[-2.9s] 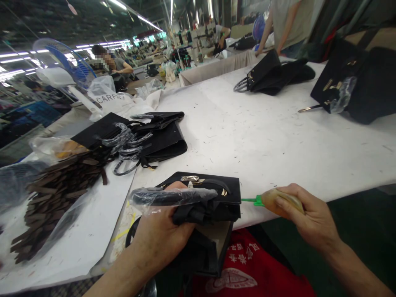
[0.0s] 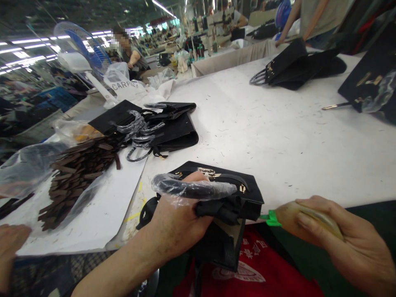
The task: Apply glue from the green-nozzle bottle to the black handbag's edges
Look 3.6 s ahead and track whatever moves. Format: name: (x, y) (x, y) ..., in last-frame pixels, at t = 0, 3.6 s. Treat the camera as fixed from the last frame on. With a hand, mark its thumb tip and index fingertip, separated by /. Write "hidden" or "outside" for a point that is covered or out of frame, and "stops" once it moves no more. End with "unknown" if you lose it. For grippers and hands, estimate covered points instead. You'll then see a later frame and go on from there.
black handbag with plastic-wrapped handles: (220, 210) (213, 186)
left hand: (207, 203)/(217, 205) (209, 154)/(217, 162)

